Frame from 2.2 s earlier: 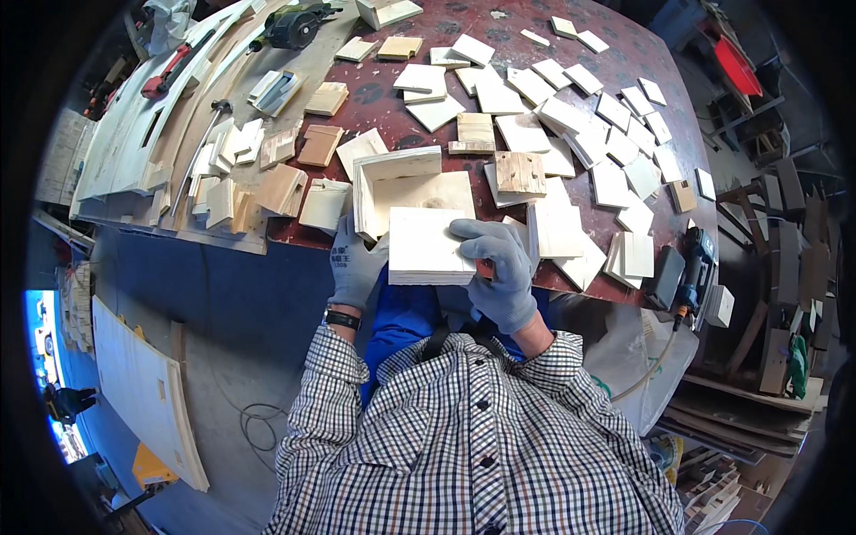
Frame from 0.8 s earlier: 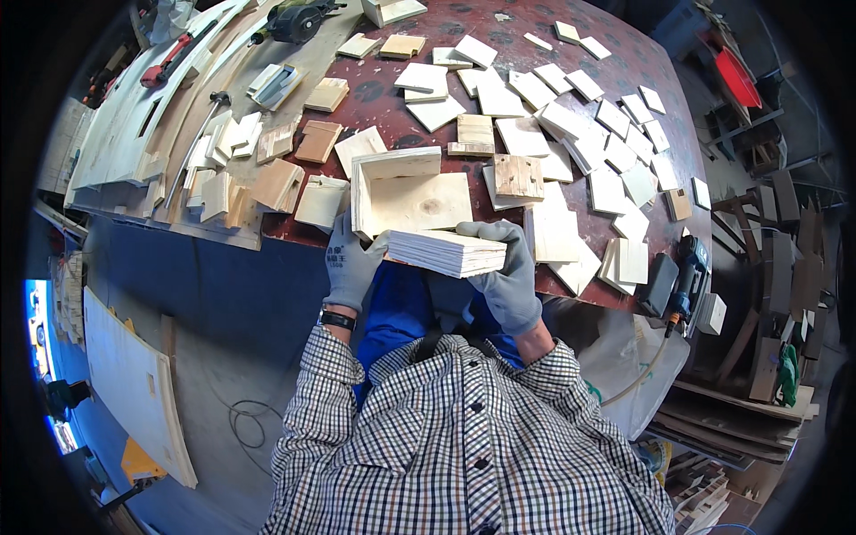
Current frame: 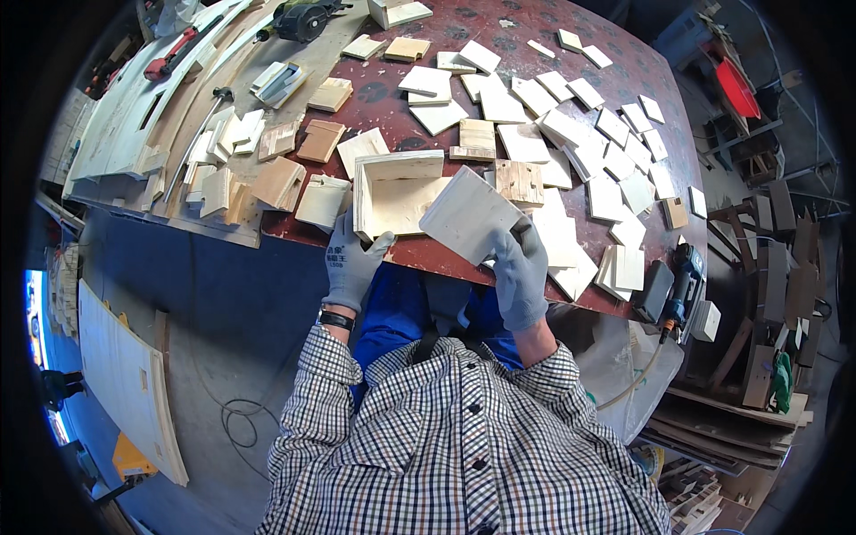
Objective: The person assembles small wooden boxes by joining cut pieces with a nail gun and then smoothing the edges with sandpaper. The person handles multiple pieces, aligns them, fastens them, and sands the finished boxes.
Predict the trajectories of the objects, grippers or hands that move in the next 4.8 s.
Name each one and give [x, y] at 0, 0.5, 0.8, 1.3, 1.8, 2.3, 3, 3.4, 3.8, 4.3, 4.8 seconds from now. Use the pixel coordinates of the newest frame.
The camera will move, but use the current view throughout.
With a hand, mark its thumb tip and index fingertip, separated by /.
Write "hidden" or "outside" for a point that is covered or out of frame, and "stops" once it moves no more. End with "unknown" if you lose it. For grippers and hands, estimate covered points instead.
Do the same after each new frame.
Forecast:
stack of pale plywood squares: [469, 215] [428, 205] [397, 200] stops
second stack of pale plywood squares: [559, 238] [559, 238] [559, 238] [559, 238] [559, 238] [559, 238] [543, 234] [547, 234] [575, 228] [531, 218] [524, 219]
right hand: [498, 231]/[496, 216] [450, 199]/[449, 202] [416, 189]/[420, 195] [406, 222]/[423, 190] [406, 225]/[425, 190] [404, 221]/[425, 187] [516, 252]/[572, 225] [529, 254]/[575, 223] [559, 240]/[595, 222] [529, 235]/[540, 184] [523, 236]/[528, 192]

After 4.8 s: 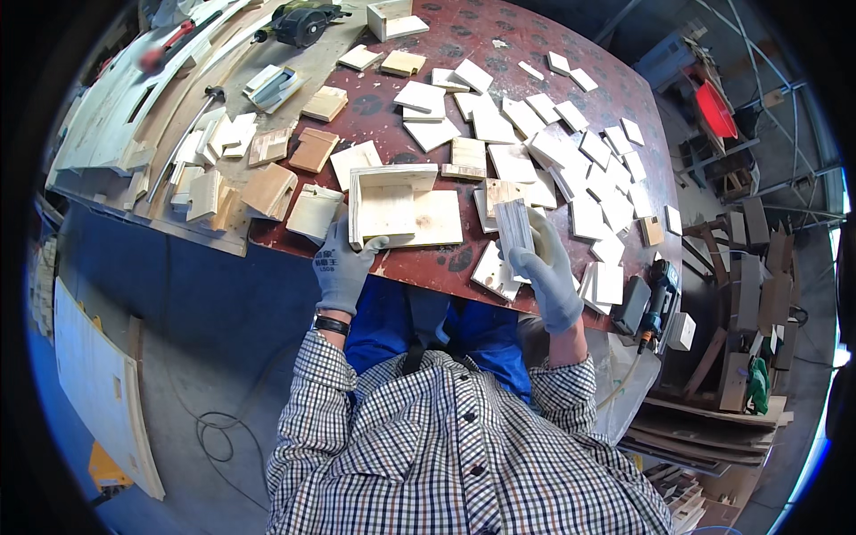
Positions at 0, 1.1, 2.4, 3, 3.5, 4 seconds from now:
second stack of pale plywood squares: [515, 237] [541, 226] [529, 249] [534, 256] stops
left hand: [386, 238]/[357, 216] [374, 243]/[353, 215] [384, 240]/[349, 220] [366, 244]/[347, 219] [385, 239]/[350, 212] [383, 237]/[349, 210]
right hand: [515, 254]/[518, 211] [512, 235]/[562, 214] [508, 256]/[556, 232] [387, 238]/[415, 206] [398, 241]/[414, 197] [392, 242]/[414, 196]

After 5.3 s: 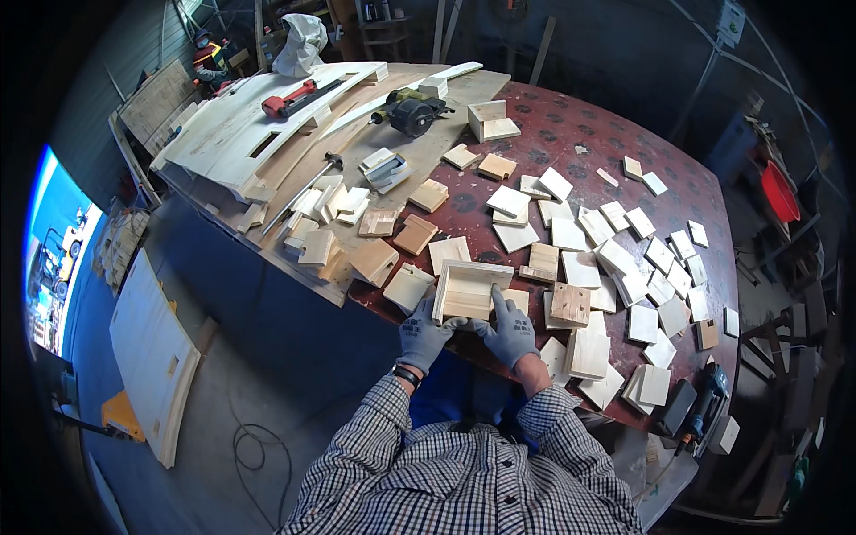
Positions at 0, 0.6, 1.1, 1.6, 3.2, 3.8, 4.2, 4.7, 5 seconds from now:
blue pneumatic nail gun: [706, 403] [706, 403] [715, 392] [711, 387] [522, 295] [521, 290] [507, 293] [498, 303] [503, 302]
left hand: [465, 318]/[439, 293] [447, 304]/[422, 284] [471, 316]/[447, 291] [469, 318]/[443, 291] [477, 318]/[447, 293] [474, 319]/[445, 295] stops
right hand: [471, 323]/[495, 286] [663, 374]/[685, 355] [701, 398]/[723, 398] [698, 394]/[722, 381] [508, 289]/[515, 301] [505, 285]/[519, 300] [492, 294]/[504, 305] [483, 310]/[492, 321] [483, 310]/[490, 321]

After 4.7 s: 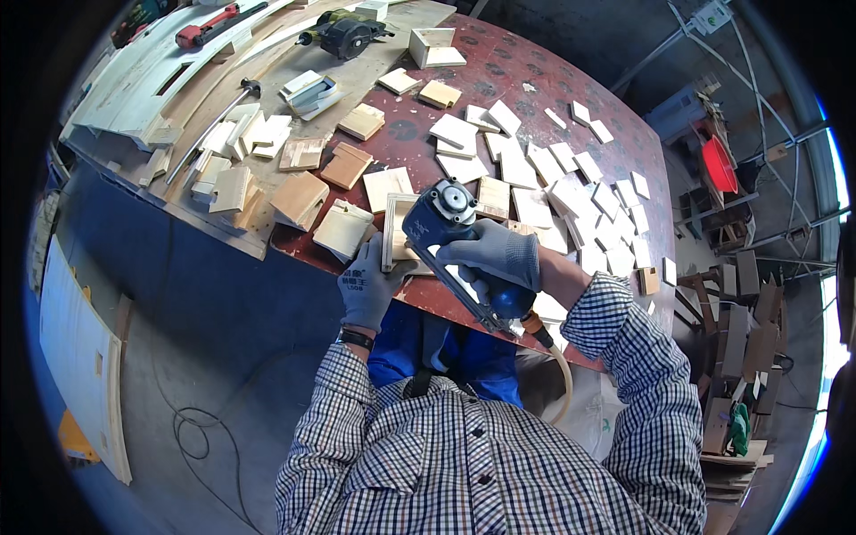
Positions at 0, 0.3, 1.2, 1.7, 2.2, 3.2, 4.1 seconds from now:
second stack of pale plywood squares: [545, 297] [545, 297] [545, 297] [545, 297] [545, 297] [481, 244] [409, 232]
blue pneumatic nail gun: [465, 247] [471, 247] [658, 335] [649, 342] stops
left hand: [413, 260]/[385, 240] [412, 262]/[382, 237] [384, 254]/[356, 232] [374, 253]/[347, 236] [387, 257]/[357, 237] [403, 260]/[380, 236] [394, 260]/[373, 239]
right hand: [441, 255]/[447, 266] [438, 254]/[442, 266] [643, 336]/[657, 335] [636, 335]/[647, 339] [555, 302]/[588, 283] [463, 264]/[504, 226] [417, 264]/[428, 228]

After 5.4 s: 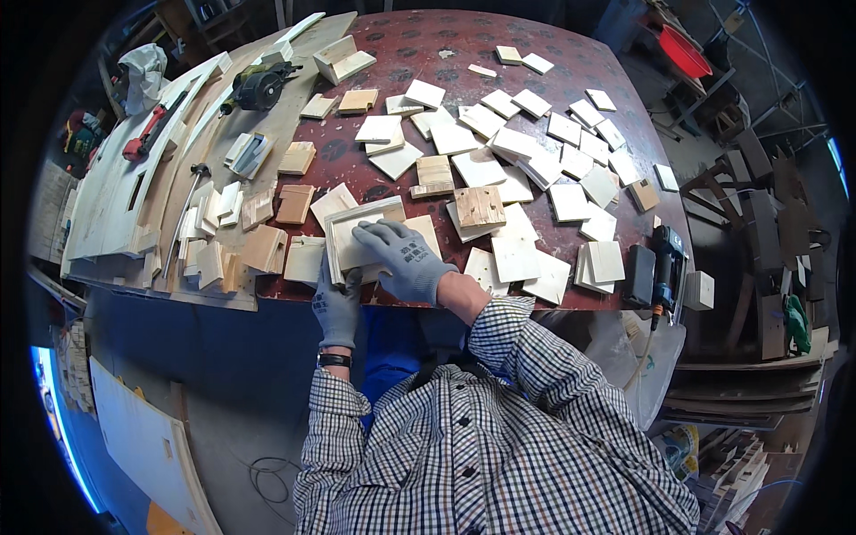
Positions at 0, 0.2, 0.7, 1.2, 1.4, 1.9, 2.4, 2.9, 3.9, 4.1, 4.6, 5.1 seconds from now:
left hand: [358, 270]/[331, 254] [357, 269]/[330, 253] [360, 272]/[331, 253] [368, 271]/[329, 248] [366, 271]/[330, 249] [362, 271]/[319, 249] [360, 273]/[338, 246] [351, 273]/[332, 249] [354, 283]/[343, 243] stops
right hand: [378, 273]/[358, 226] [386, 261]/[392, 204] [382, 269]/[384, 229] [382, 269]/[386, 225] [369, 263]/[383, 218] [359, 272]/[354, 243] [379, 271]/[391, 226] [378, 273]/[381, 233] [396, 267]/[387, 221] [394, 266]/[389, 219] stops

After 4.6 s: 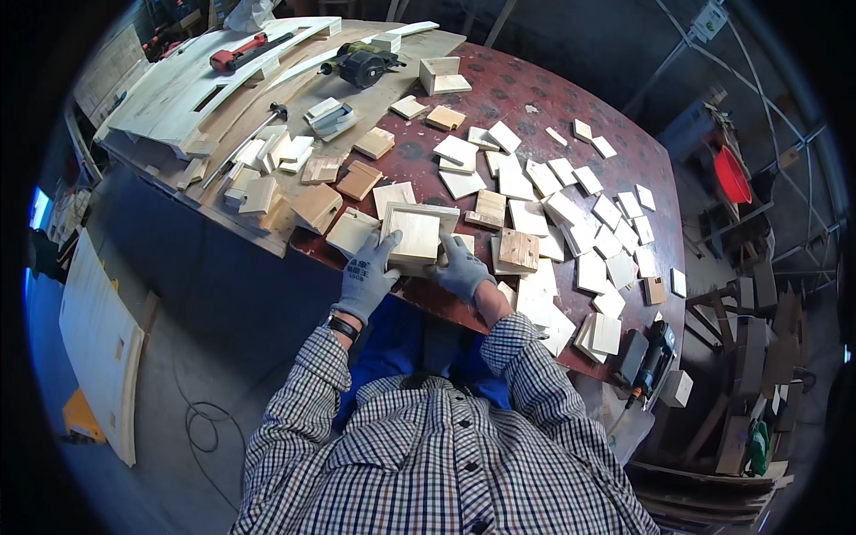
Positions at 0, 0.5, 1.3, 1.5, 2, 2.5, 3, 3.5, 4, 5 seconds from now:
blue pneumatic nail gun: [654, 358] [654, 358] [655, 359] [649, 350] [665, 356] [710, 382] [517, 244] [483, 230] stops
left hand: [395, 274]/[397, 231] [402, 271]/[398, 231] [394, 256]/[383, 235] [390, 256]/[377, 234] [408, 258]/[396, 235] [406, 260]/[392, 237] [411, 258]/[396, 234] [413, 259]/[401, 237] stops
right hand: [427, 271]/[439, 228] [430, 269]/[440, 227] [653, 372]/[666, 370] [648, 351]/[659, 355] [654, 354]/[661, 359] [706, 370]/[705, 372] [501, 257]/[506, 258] [459, 237]/[468, 241] stops

